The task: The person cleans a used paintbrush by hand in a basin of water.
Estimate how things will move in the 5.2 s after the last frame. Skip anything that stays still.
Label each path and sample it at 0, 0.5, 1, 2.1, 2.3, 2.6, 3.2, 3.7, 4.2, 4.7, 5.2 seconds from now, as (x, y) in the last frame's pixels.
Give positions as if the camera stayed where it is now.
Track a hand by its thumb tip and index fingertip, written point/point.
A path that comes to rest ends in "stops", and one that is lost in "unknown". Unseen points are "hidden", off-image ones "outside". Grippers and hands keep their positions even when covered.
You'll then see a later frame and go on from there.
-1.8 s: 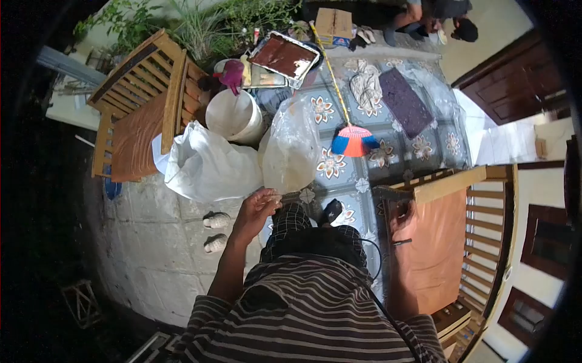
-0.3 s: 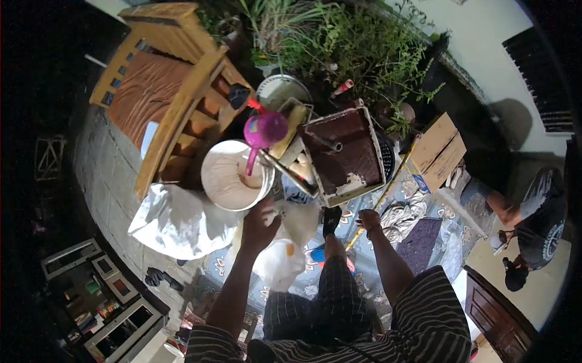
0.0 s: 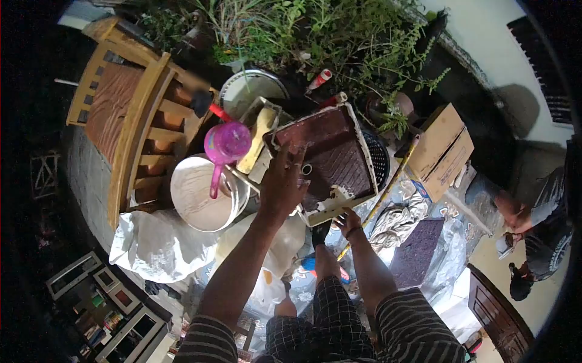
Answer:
paint tray coated in brown paint: (326, 162) (327, 161) (387, 252) (392, 231) (390, 236) (385, 238) (366, 217) (294, 170) (286, 171) (280, 187) (280, 187)
paint roller with dark grey handle: (293, 162) (245, 137) (227, 129) (209, 120) (209, 120) (209, 120) (209, 120) (209, 120) (209, 120) hidden hidden
used paintbrush with wooden handle: hidden hidden hidden hidden hidden (329, 110) (272, 123) (155, 189) (165, 270) (152, 359) outside
left hand: (306, 184)/(301, 150) (258, 141)/(251, 129) (239, 136)/(231, 119) (337, 122)/(331, 114) (337, 110)/(329, 107) (339, 113)/(332, 114) (233, 158)/(228, 137) (133, 248)/(120, 223) (151, 296)/(149, 285) outside outside
right hand: (345, 208)/(343, 206) (351, 215)/(353, 208) (414, 292)/(417, 285) (414, 284)/(415, 281) (409, 292)/(409, 287) (407, 296)/(405, 291) (397, 266)/(395, 262) (343, 196)/(341, 192) (343, 197)/(342, 193) (340, 304)/(344, 304) (164, 343)/(166, 341)

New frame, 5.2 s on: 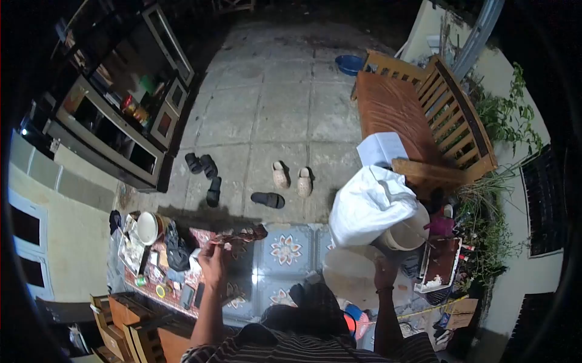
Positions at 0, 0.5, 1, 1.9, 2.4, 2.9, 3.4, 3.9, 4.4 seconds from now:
used paintbrush with wooden handle: (238, 238) (223, 113) (250, 46) (319, 19) (334, 30) (345, 52) (346, 65) stops
left hand: (219, 242)/(223, 241) (200, 119)/(203, 118) (237, 47)/(238, 46) (313, 15)/(313, 17) (330, 29)/(329, 28) (344, 50)/(341, 50) (344, 62)/(344, 63) stops
right hand: (377, 262)/(378, 261) (337, 147)/(333, 150) (304, 58)/(305, 58) (343, 27)/(344, 29) (318, 40)/(316, 43) (340, 53)/(338, 55) (344, 67)/(343, 69) (349, 68)/(349, 70) (349, 70)/(347, 70)

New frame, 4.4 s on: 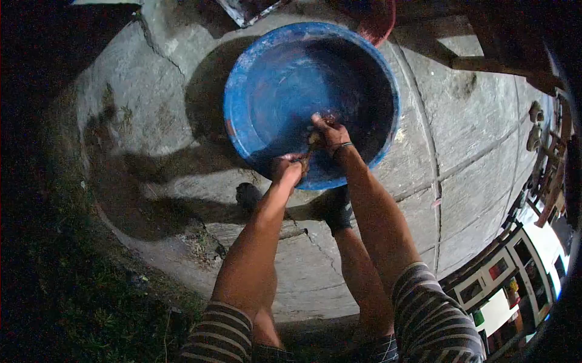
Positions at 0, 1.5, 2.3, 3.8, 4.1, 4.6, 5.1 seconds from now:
used paintbrush with wooden handle: (313, 141) (317, 107) (281, 125) (312, 137) (312, 127) (311, 136) (307, 132)
left hand: (302, 159)/(305, 157) (273, 227)/(268, 215) (291, 258)/(284, 228) (295, 261)/(292, 231) (300, 258)/(297, 229) stops
right hand: (319, 116)/(314, 126) (306, 107)/(315, 103) (271, 128)/(276, 123) (309, 136)/(324, 136) (306, 125)/(315, 118) (298, 128)/(303, 120) (297, 124)/(303, 120)

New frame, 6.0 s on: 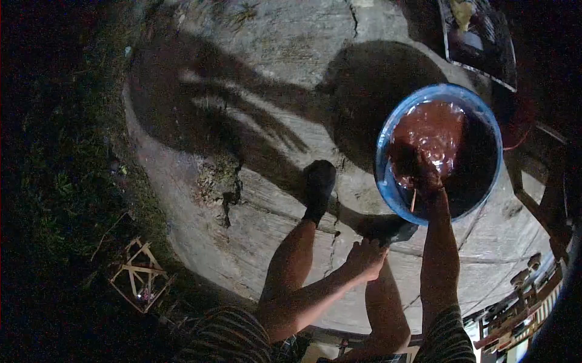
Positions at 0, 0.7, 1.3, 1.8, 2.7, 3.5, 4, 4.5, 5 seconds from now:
used paintbrush with wooden handle: (417, 181) (422, 182) (425, 179) (424, 178) (421, 161) (413, 156) (424, 160) (431, 163) (427, 169)
left hand: (375, 269)/(384, 245) (376, 272)/(386, 247) (376, 271)/(386, 247) (379, 269)/(387, 245) (414, 167)/(405, 160) (391, 152)/(392, 152) (416, 169)/(411, 158) (421, 166)/(420, 159) (424, 167)/(425, 161)
right hand: (417, 162)/(415, 157) (413, 160)/(410, 155) (418, 161)/(417, 155) (415, 161)/(419, 155) (426, 161)/(429, 153) (426, 157)/(433, 147) (435, 152)/(435, 150) (442, 155)/(445, 156) (442, 162)/(443, 164)

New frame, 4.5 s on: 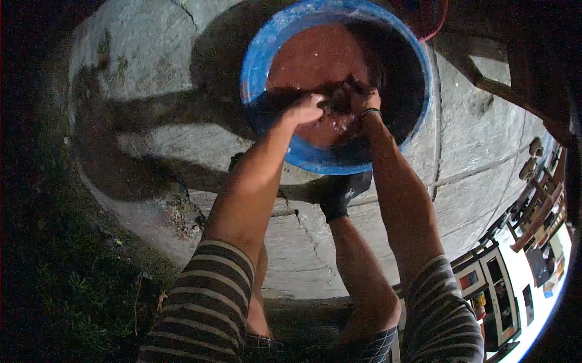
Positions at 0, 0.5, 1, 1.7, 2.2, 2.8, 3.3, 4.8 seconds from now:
used paintbrush with wooden handle: (336, 100) (339, 108) (334, 106) (335, 108) (333, 108) (340, 112) (323, 105) (320, 103)
left hand: (323, 109)/(323, 102) (330, 108)/(330, 101) (328, 111)/(329, 120) (336, 125)/(323, 111) (323, 110)/(319, 104) (316, 125)/(315, 122) (313, 113)/(309, 103) (307, 118)/(299, 105)
right hand: (345, 84)/(352, 83) (353, 91)/(360, 92) (345, 92)/(350, 90) (345, 96)/(350, 92) (346, 97)/(350, 95) (361, 97)/(365, 92) (334, 96)/(339, 90) (339, 95)/(348, 100)

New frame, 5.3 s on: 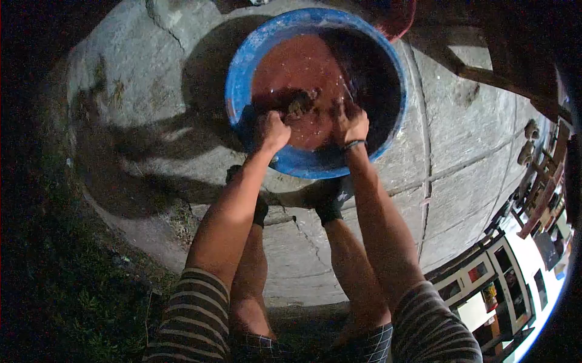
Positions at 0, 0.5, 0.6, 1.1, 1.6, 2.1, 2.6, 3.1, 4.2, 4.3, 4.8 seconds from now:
used paintbrush with wooden handle: (296, 107) (307, 116) (321, 106) (318, 96) (288, 100) (289, 102) (298, 100) (293, 106) (295, 104) (293, 104) (299, 111)
left hand: (287, 127)/(279, 116) (295, 141)/(293, 137) (293, 138)/(288, 135) (284, 113)/(290, 122) (288, 100)/(297, 97) (295, 104)/(299, 103) (303, 111)/(304, 110) (287, 123)/(280, 114) (294, 122)/(282, 109) (293, 120)/(281, 108) (295, 128)/(289, 116)
right hand: (336, 102)/(340, 107) (317, 118)/(317, 116) (325, 113)/(331, 112) (316, 101)/(309, 103) (311, 118)/(308, 118) (314, 126)/(319, 114) (320, 133)/(319, 123) (328, 93)/(328, 95) (347, 80)/(345, 86) (329, 81)/(328, 84) (311, 96)/(321, 98)

